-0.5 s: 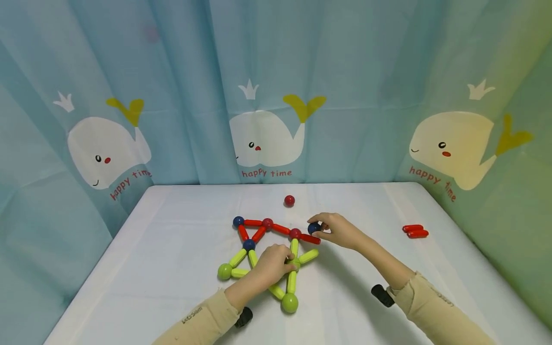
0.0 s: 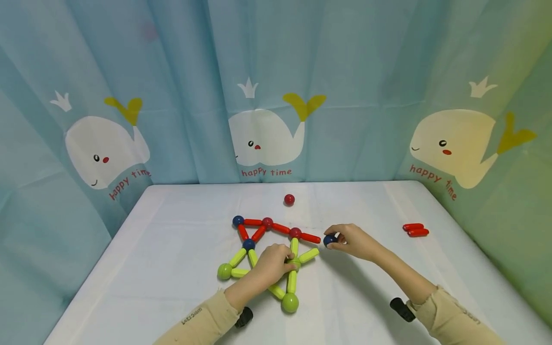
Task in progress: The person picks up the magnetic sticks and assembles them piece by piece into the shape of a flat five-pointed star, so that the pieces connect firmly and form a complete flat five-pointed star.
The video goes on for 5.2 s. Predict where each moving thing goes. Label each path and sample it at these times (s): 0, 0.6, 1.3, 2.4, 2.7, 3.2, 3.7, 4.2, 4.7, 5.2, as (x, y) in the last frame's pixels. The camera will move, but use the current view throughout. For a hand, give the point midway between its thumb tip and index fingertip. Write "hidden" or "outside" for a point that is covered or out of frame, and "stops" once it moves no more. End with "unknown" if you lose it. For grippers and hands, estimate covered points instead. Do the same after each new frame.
magnetic stick-and-ball star frame: (269, 256) (269, 255) (269, 255) (272, 259) (269, 257) (265, 258) (259, 260) stops
blue magnetic ball: (330, 241) (324, 246) (324, 251) (326, 273) (318, 282) (308, 292) (289, 307) (278, 309) stops
left hand: (306, 266) (307, 265) (307, 265) (302, 285) (291, 287) (279, 290) (262, 290) (264, 285) (296, 268) (299, 268)
right hand: (337, 241) (331, 245) (331, 252) (340, 268) (359, 254) (388, 238) (421, 234) (427, 239) (425, 235) (421, 237)

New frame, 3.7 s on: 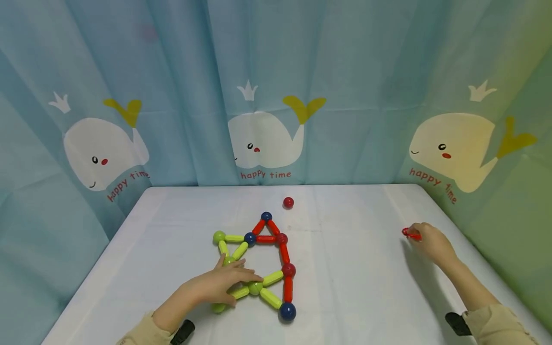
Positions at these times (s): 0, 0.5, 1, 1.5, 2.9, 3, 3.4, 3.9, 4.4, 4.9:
blue magnetic ball: (287, 311) (276, 313) (276, 314) (276, 313) (281, 310) stops
red magnetic stick: (415, 236) (415, 236) (416, 239) (414, 240) (341, 241) (336, 244) (321, 256) (309, 266) (300, 263) (300, 263)
left hand: (260, 294) (262, 289) (295, 272) stops
right hand: (421, 238) (426, 243) (425, 239) (421, 241) (349, 244) (345, 246) (328, 258) (315, 268) (309, 265) (309, 262)

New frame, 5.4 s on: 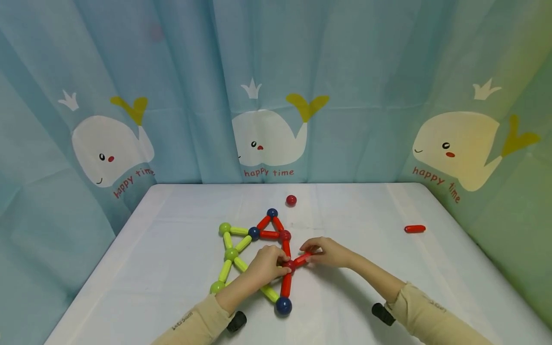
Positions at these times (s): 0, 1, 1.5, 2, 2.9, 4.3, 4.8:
red magnetic stick: (415, 229) (415, 229) (413, 229) (414, 230) (404, 233) (329, 228) (309, 232)
right hand: (315, 255) (412, 223) (422, 229) (422, 232) (414, 236) (338, 229) (318, 234)

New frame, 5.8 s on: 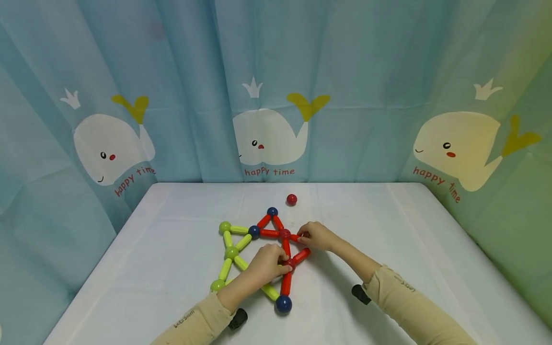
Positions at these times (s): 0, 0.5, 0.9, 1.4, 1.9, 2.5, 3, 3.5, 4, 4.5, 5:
red magnetic ball: (292, 199) (292, 199) (292, 199) (292, 199) (292, 199) (292, 199) (296, 203) (299, 205) (305, 212) (312, 228) (314, 244)
right hand: (309, 239) (309, 241) (308, 238) (306, 214) (306, 202) (300, 198) (305, 206) (308, 207) (313, 212) (320, 228) (324, 245)

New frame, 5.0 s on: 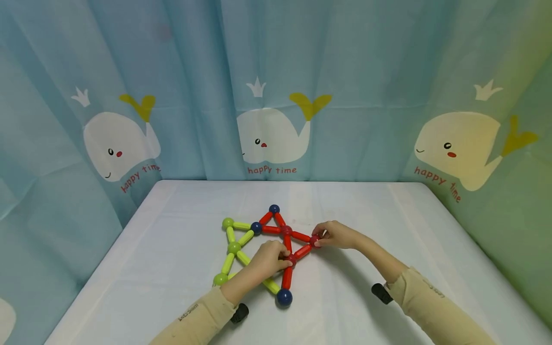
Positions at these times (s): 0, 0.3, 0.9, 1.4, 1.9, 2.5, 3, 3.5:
magnetic stick-and-ball star frame: (261, 253) (262, 253) (283, 242) (286, 241) (290, 233) (296, 229) stops
blue magnetic ball: (285, 298) (285, 298) (319, 281) (321, 282) (325, 272) (330, 266) stops
red magnetic stick: (303, 251) (303, 251) (322, 237) (324, 239) (324, 230) (330, 227) stops
red magnetic stick: (301, 237) (301, 237) (315, 225) (319, 226) (319, 219) (325, 215) stops
red magnetic ball: (315, 241) (316, 242) (330, 226) (333, 228) (333, 221) (339, 218) stops
left hand: (301, 261) (300, 260) (263, 246) (270, 243) (278, 236) (277, 227) stops
right hand: (324, 242) (324, 245) (338, 229) (341, 229) (342, 222) (348, 220) stops

